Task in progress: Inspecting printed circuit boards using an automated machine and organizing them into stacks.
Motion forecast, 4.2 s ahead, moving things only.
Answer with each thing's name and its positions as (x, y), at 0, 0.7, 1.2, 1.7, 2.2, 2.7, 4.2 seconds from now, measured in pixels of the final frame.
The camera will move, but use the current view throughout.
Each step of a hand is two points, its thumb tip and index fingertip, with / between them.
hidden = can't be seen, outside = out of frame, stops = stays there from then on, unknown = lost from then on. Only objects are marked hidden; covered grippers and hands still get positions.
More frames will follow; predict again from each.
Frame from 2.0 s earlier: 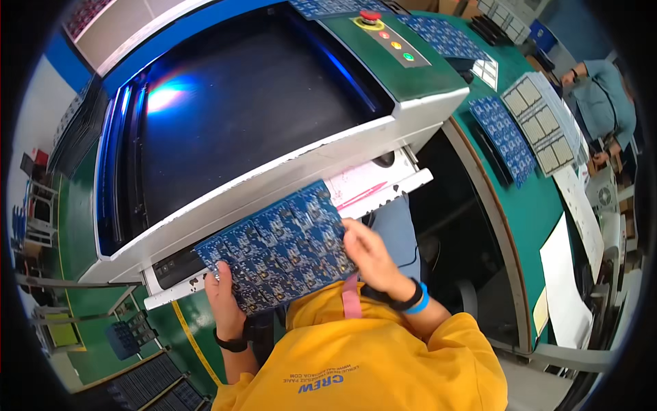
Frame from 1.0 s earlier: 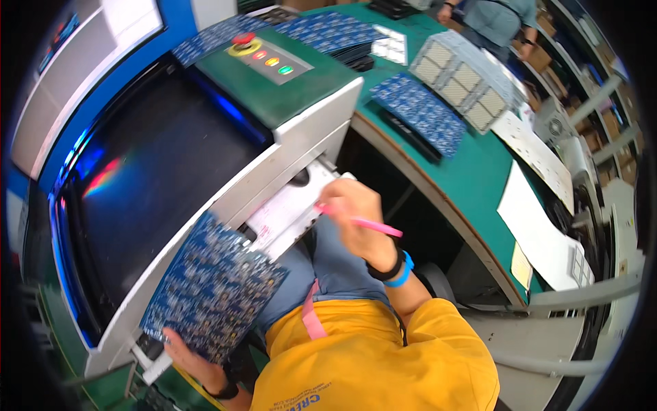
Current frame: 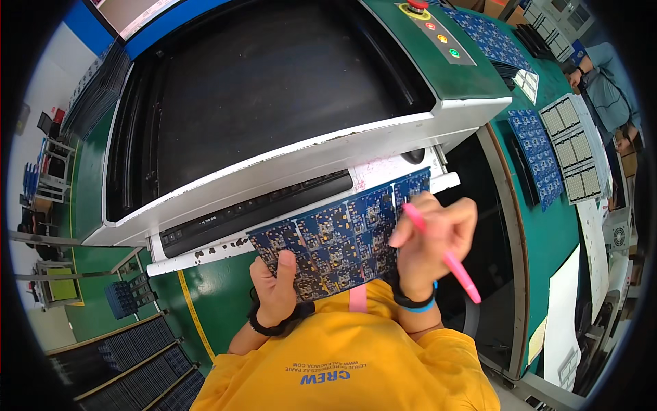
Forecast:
blue circuit board: (337, 242) (328, 186) (75, 95) (80, 94) hidden hidden hidden
pink pen: (443, 253) (454, 241) (442, 226) (422, 221) (374, 195) (382, 188) (382, 188)
left hand: (284, 254)/(297, 246) (299, 247)/(290, 211) (41, 143)/(53, 142) (60, 115)/(75, 117) (218, 264)/(205, 241) (412, 291)/(399, 275) (515, 245)/(528, 229)
right hand: (446, 218)/(430, 221) (417, 196)/(433, 203) (425, 193)/(411, 192) (411, 207)/(420, 194) (391, 203)/(400, 183) (580, 314)/(579, 306) (548, 336)/(552, 332)

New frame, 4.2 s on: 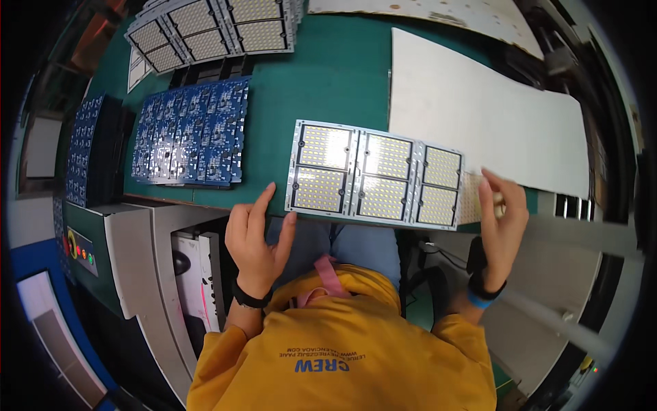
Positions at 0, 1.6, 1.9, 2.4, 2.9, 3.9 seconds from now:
white LED panel: (380, 176) (367, 167) stops
left hand: (288, 213)/(271, 188) (290, 223)/(276, 213) (293, 222)/(276, 210) (292, 226)/(279, 219) (286, 229)/(273, 222) (278, 234)/(261, 223)
right hand: (484, 187)/(487, 171) (472, 178)/(465, 172) (472, 176)/(466, 172) (473, 178)/(467, 170) (471, 178)/(467, 169) (471, 178)/(463, 177)

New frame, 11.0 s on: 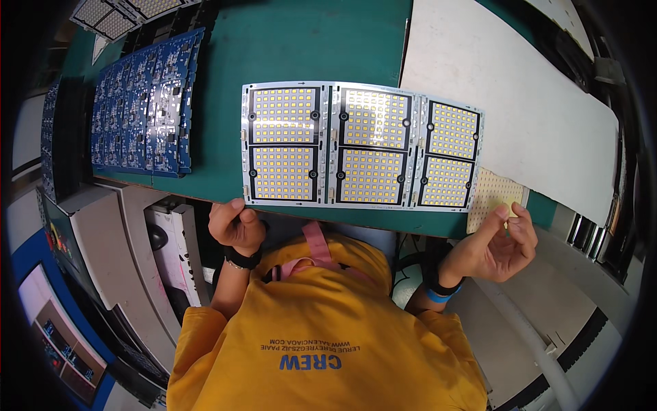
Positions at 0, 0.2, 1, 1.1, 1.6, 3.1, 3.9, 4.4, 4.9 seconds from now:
white LED panel: (366, 147) (366, 147) (366, 147) (366, 147) (366, 147) (375, 157) outside outside outside

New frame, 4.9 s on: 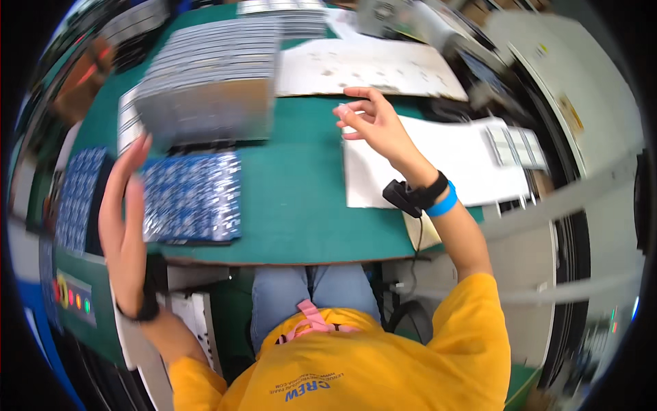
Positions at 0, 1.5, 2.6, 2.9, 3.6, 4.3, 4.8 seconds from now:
white LED panel: (515, 147) (515, 147) (345, 226) (343, 226) (338, 225) (332, 224) (331, 221)
left hand: (134, 179)/(139, 146) (279, 265)/(272, 238) (283, 277)/(265, 268) (283, 277)/(264, 267) (283, 277)/(262, 267) stops
right hand: (344, 109)/(349, 96) (417, 211)/(422, 193) (422, 227)/(420, 222) (423, 228)/(421, 222) (421, 228)/(418, 223) (417, 228)/(415, 222) (421, 235)/(418, 231)

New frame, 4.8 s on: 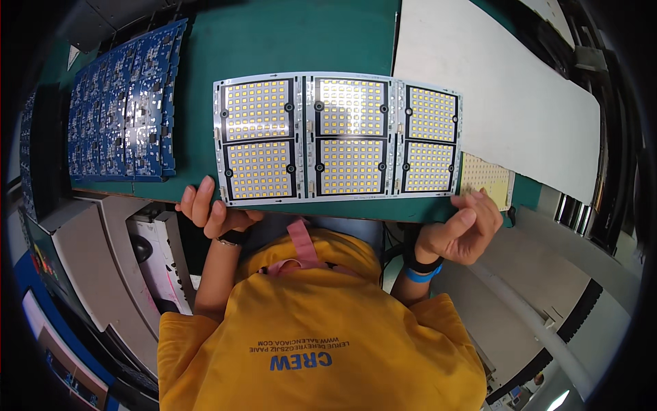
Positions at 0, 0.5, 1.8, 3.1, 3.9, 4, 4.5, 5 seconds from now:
white LED panel: (344, 137) (340, 140) outside outside stops
blue circuit board: outside outside outside outside outside outside outside (110, 379)
blue circuit board: hidden hidden (144, 381) (144, 381) (144, 381) (144, 381) (144, 381) (129, 366)
right hand: (471, 208)/(468, 198) (457, 186)/(475, 166) outside outside outside outside (112, 359)/(101, 349) (70, 338)/(59, 317)

